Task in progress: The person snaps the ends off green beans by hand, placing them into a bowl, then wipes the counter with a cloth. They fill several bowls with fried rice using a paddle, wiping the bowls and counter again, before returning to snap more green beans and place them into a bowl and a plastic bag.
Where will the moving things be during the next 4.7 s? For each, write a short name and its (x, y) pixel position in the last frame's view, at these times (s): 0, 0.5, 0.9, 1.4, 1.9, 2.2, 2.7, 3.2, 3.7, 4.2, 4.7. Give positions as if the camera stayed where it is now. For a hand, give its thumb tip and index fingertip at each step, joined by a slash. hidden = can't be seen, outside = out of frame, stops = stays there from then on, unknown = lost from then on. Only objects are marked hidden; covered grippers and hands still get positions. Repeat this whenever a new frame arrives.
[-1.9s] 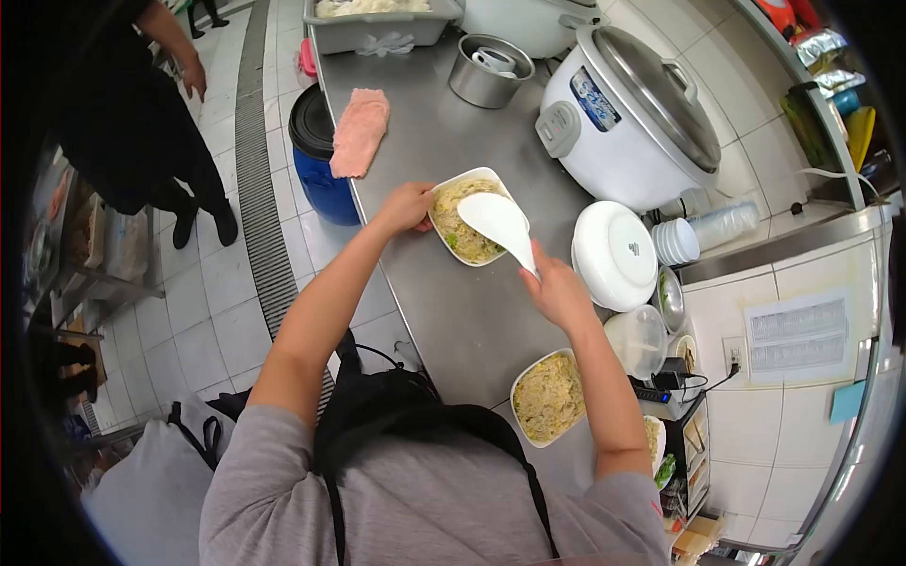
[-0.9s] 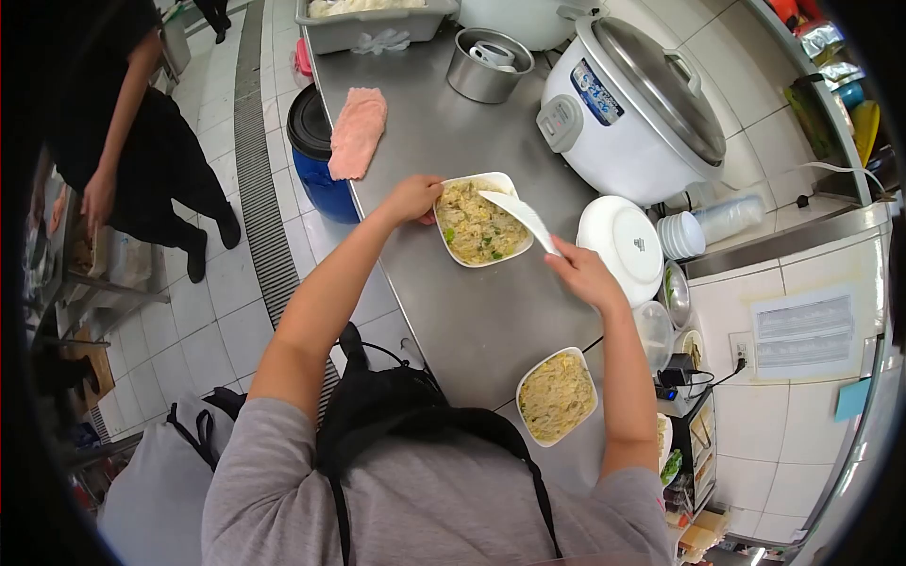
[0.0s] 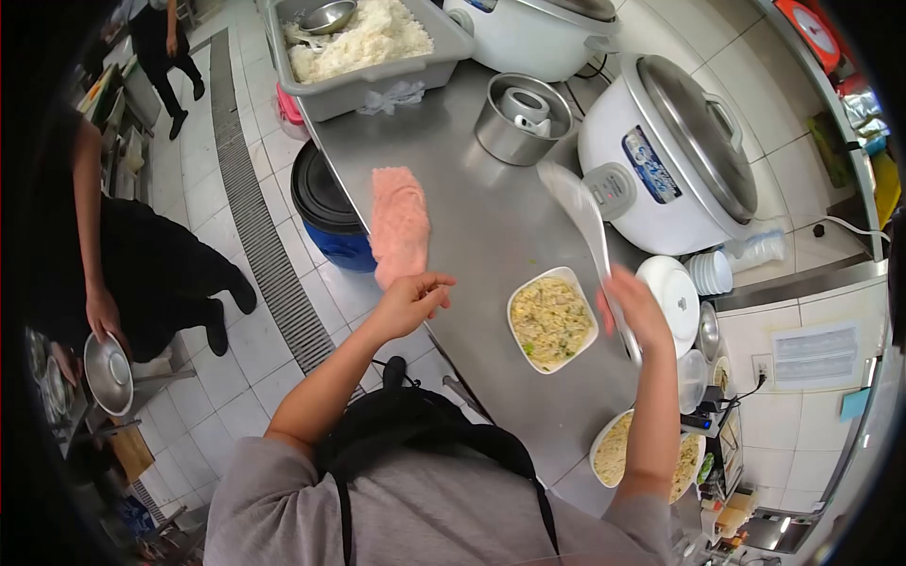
white rice paddle: (583, 219) (495, 110) (431, 48) (431, 48) hidden hidden hidden hidden hidden hidden hidden
square white bowl of fried rice with greens: (552, 320) (552, 320) (552, 320) (552, 320) (539, 334) (612, 404) (626, 545) (666, 537) (681, 536) stops
square white bowl of fried rice: (612, 450) (612, 450) (612, 450) (612, 450) (612, 450) (612, 450) (612, 450) (612, 450) (618, 445) (622, 480) (651, 541)
pink cloth: (399, 224) (401, 229) (485, 232) (449, 307) (459, 324) (518, 333) (542, 394) (543, 391) (532, 408) (543, 450) (585, 507)
left hand: (444, 288)/(453, 280) (402, 229)/(408, 207) (500, 216)/(516, 205) (461, 332)/(477, 335) (497, 318)/(505, 307) (540, 336)/(551, 326) (589, 427)/(603, 418) (594, 426)/(607, 414) (592, 442)/(603, 432) (569, 491)/(584, 492) (601, 539)/(607, 542)
right hand: (601, 274)/(592, 276) (462, 78)/(464, 85) (489, 331)/(487, 322) (594, 366)/(596, 357) (563, 374)/(557, 360) (613, 451)/(613, 435) outside/(614, 558) (661, 547)/(660, 540) (615, 484)/(611, 471) (615, 511)/(616, 500) (641, 557)/(642, 550)

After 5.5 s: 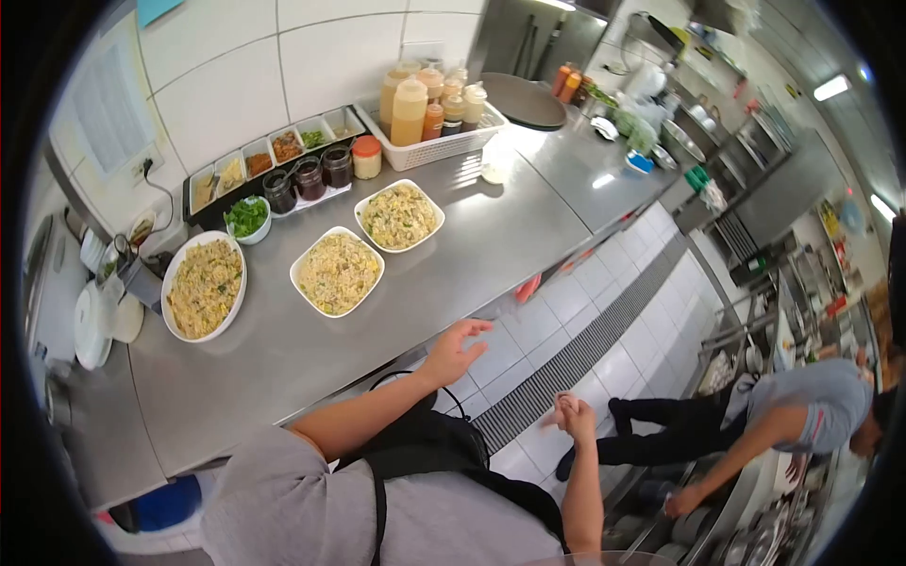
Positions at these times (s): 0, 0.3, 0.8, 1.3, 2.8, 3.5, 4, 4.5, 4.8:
square white bowl of fried rice with greens: (399, 216) (399, 216) (399, 215) (430, 197) (428, 189) stops
square white bowl of fried rice: (337, 272) (337, 272) (337, 272) (337, 272) (335, 273) (378, 250) (359, 237) (356, 229) (356, 229)
pink cloth: (562, 410) (579, 322) (444, 195) (464, 207) (367, 234) (417, 270) (411, 250) (398, 291) (339, 304)
left hand: (481, 342)/(486, 324) (423, 275)/(407, 270) (389, 244)/(371, 246) (434, 222)/(414, 225) (320, 311)/(316, 306) (388, 284)/(382, 280) (342, 268)/(345, 270) (387, 279)/(382, 274) (343, 296)/(333, 282)
right hand: (570, 396)/(571, 398) (589, 306)/(589, 304) (435, 176)/(428, 173) (466, 197)/(460, 192) (352, 209)/(343, 208) (423, 264)/(414, 255) (413, 231)/(405, 222) (410, 291)/(398, 292) (488, 203)/(488, 195)

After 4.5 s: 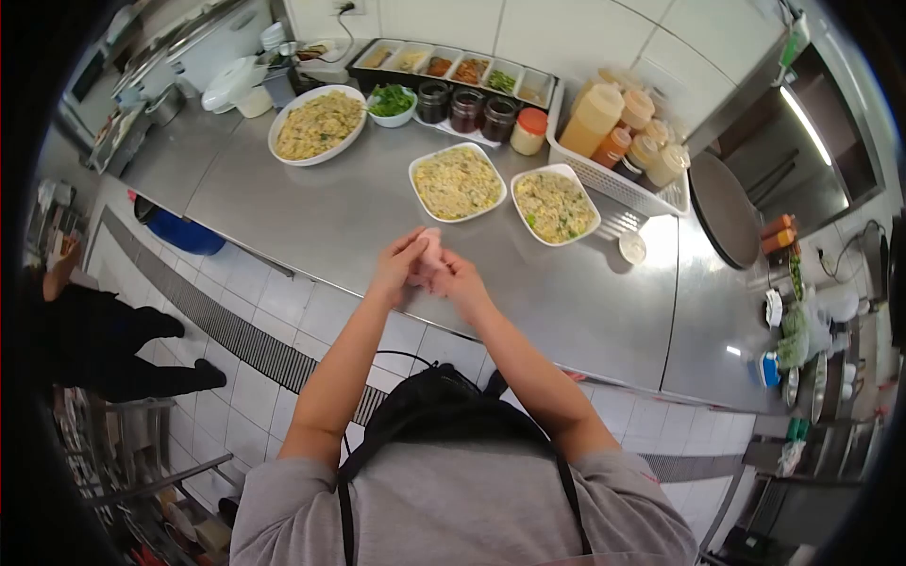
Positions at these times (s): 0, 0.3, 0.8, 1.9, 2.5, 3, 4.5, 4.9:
pink cloth: (429, 260) (382, 225) (458, 282) (560, 291) (550, 295) stops
small cup of white sauce: (631, 248) (631, 248) (636, 246) (678, 225) stops
left hand: (426, 241)/(431, 234) (386, 221)/(390, 204) (473, 297)/(487, 275) (575, 310)/(591, 299) (645, 307)/(655, 285) (767, 423)/(774, 412) (826, 391)/(825, 385) (826, 372)/(825, 373)
right hand: (433, 269)/(426, 260) (588, 267)/(597, 260) (627, 249)/(660, 234) (668, 380)/(684, 365) (716, 461)/(712, 461) (756, 490)/(765, 486) (827, 392)/(827, 392) (828, 383)/(827, 382)

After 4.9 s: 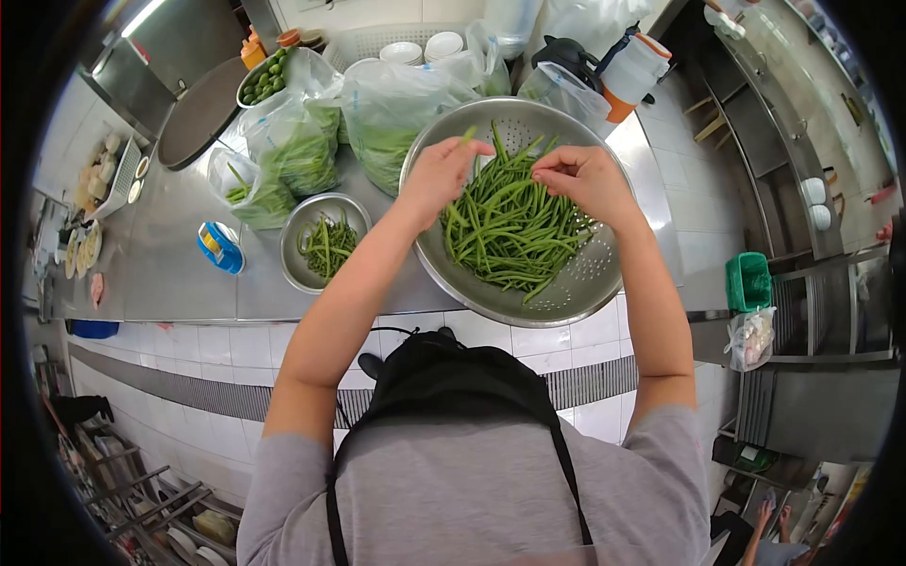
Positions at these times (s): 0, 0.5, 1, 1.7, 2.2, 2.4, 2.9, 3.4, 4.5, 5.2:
handful of green beans: (462, 147) (451, 164) (467, 145) (441, 176) (391, 176) (398, 174) (440, 166) (437, 186) (376, 202) (283, 270)
left hand: (470, 144)/(486, 150) (477, 146)/(483, 155) (488, 140)/(497, 152) (434, 133)/(454, 131) (394, 135)/(407, 131) (426, 144)/(431, 147) (461, 131)/(471, 142) (476, 157)/(471, 172) (392, 164)/(411, 156) (286, 245)/(302, 235)
right hand: (541, 172)/(543, 170) (529, 207)/(525, 200) (524, 151)/(521, 146) (481, 198)/(485, 194) (439, 183)/(453, 186) (443, 147)/(454, 151) (486, 181)/(468, 167) (480, 154)/(476, 149) (525, 221)/(523, 217) (300, 276)/(297, 265)

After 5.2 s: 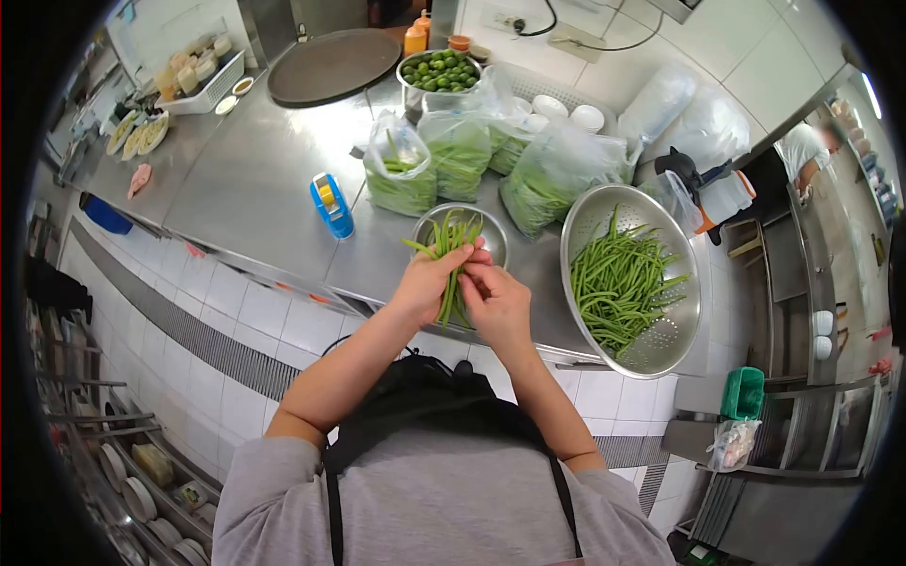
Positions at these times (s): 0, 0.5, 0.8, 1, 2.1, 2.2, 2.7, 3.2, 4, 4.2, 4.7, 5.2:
handful of green beans: (450, 260) (402, 252) (409, 245) (417, 244) (415, 251) (413, 251) (408, 245) (410, 245) (393, 251) (396, 253) (405, 267) (406, 250)
left hand: (464, 239)/(477, 236) (427, 242)/(433, 248) (431, 241)/(434, 248) (435, 243)/(434, 252) (429, 262)/(424, 269) (428, 260)/(426, 267) (428, 251)/(424, 269) (435, 240)/(433, 259) (409, 253)/(410, 269) (413, 256)/(415, 271) (402, 270)/(407, 262) (422, 254)/(417, 269)
right hand: (471, 272)/(474, 263) (452, 244)/(451, 236) (471, 235)/(474, 229) (452, 244)/(453, 229) (446, 247)/(443, 242) (446, 249)/(443, 244) (449, 248)/(453, 248) (462, 227)/(454, 228) (434, 260)/(432, 249) (441, 262)/(440, 248) (432, 256)/(432, 251) (435, 235)/(436, 236)

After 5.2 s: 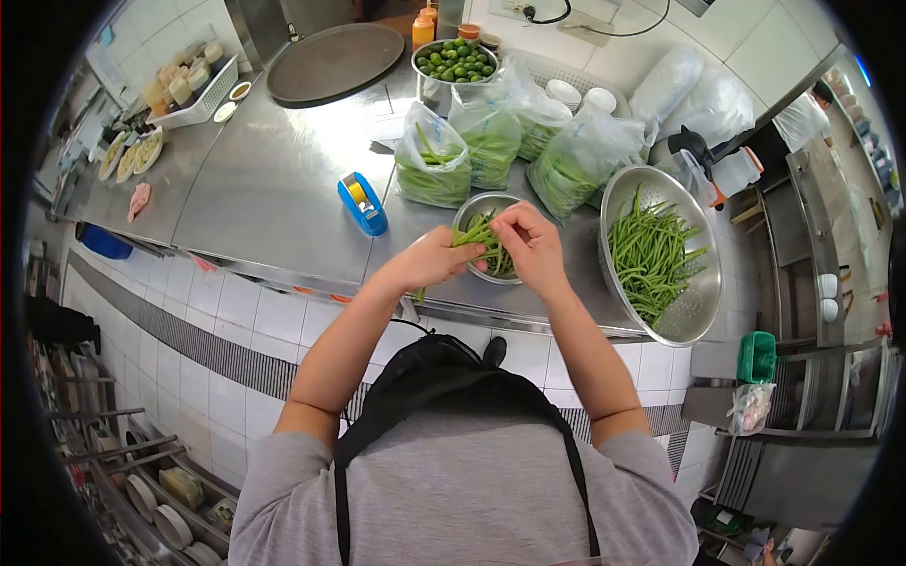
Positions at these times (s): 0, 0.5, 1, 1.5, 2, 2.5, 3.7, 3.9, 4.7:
handful of green beans: (463, 243) (451, 252) (449, 254) (461, 250) (454, 219) (456, 231) (477, 241) (452, 236) (460, 231)
left hand: (479, 246)/(472, 261) (474, 252)/(470, 271) (474, 255)/(468, 275) (475, 262)/(466, 275) (442, 184)/(452, 178) (458, 202)/(467, 195) (489, 248)/(489, 254) (465, 220)/(473, 210) (460, 212)/(470, 199)
right hand: (492, 226)/(494, 227) (518, 225)/(516, 212) (504, 222)/(503, 212) (516, 225)/(516, 211) (491, 248)/(489, 251) (509, 227)/(512, 218) (530, 206)/(532, 204) (517, 222)/(521, 214) (514, 237)/(518, 231)

